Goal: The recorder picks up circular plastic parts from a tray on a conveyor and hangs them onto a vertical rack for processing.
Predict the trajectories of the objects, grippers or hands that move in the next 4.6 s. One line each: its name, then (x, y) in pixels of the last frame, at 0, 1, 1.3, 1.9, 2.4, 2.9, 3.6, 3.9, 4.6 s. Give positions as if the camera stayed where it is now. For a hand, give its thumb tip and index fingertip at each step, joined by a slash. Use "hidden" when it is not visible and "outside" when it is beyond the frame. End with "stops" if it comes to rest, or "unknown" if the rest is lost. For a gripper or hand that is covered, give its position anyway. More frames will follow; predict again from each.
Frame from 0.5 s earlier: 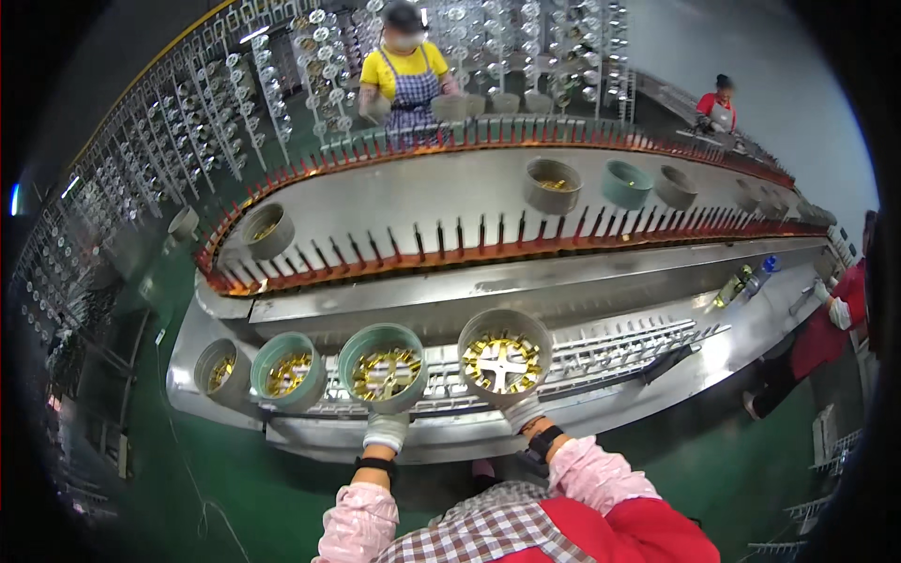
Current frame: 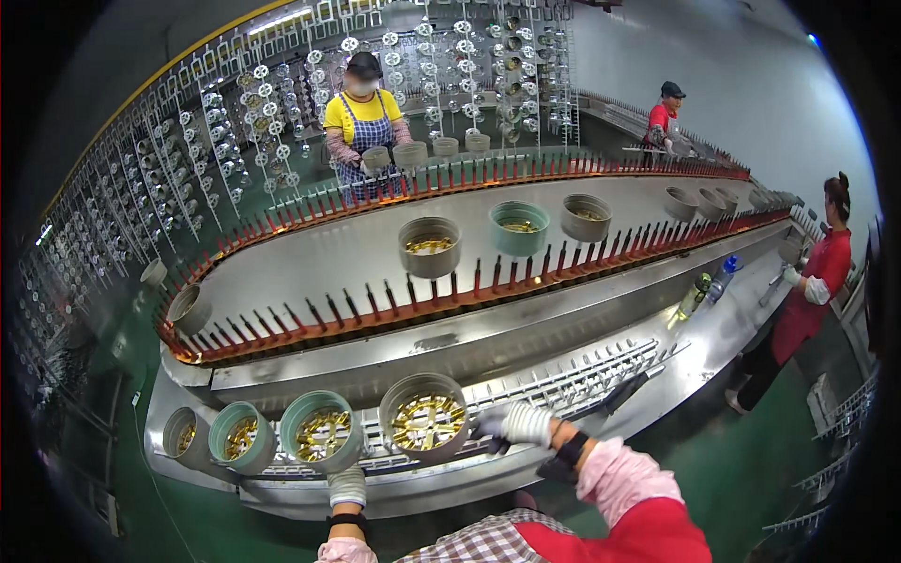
green round basket of gold parts: (518, 228) (555, 246) (567, 374) (523, 391) (552, 405) stops
grey round basket of gold parts: (711, 204) (711, 204) (711, 204) (711, 204) (711, 204) (651, 231) (692, 199) (724, 289) (735, 276)
left hand: (353, 463)/(351, 453) (359, 477)/(358, 480) (358, 472)/(358, 474) (332, 471)/(333, 477) (374, 475)/(367, 474) (401, 453)/(394, 452) (407, 467)/(397, 466) (380, 474)/(379, 479) (469, 461)/(455, 463)
right hand: (486, 423)/(478, 419) (544, 299)/(537, 292) (565, 399)/(559, 395) (537, 419)/(535, 406) (641, 341)/(634, 335) (635, 260)/(631, 255) (671, 256)/(672, 260) (685, 341)/(683, 345) (680, 349)/(675, 344)

